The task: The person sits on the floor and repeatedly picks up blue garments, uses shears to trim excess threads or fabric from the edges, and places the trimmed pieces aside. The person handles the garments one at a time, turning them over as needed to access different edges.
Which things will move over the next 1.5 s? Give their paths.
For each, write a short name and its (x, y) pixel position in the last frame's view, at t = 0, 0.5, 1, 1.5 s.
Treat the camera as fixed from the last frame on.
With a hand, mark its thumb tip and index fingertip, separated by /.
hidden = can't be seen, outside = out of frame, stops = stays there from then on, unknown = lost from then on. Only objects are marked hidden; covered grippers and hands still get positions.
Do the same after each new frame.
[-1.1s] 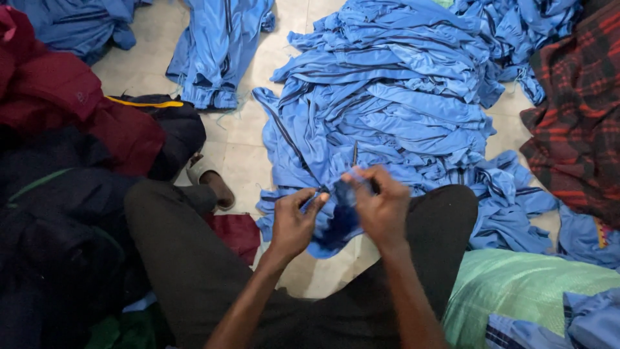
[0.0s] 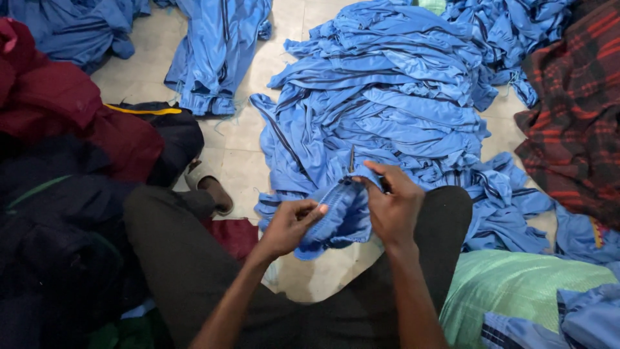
blue garment with dark stripes: (338, 215) (333, 235) stops
left hand: (324, 207)/(324, 219) (330, 209)/(324, 229) (330, 213)/(322, 233) (339, 249)/(332, 230)
right hand: (354, 175)/(366, 162) (336, 198)/(340, 193) (337, 206)/(339, 204) (336, 207)/(338, 208)

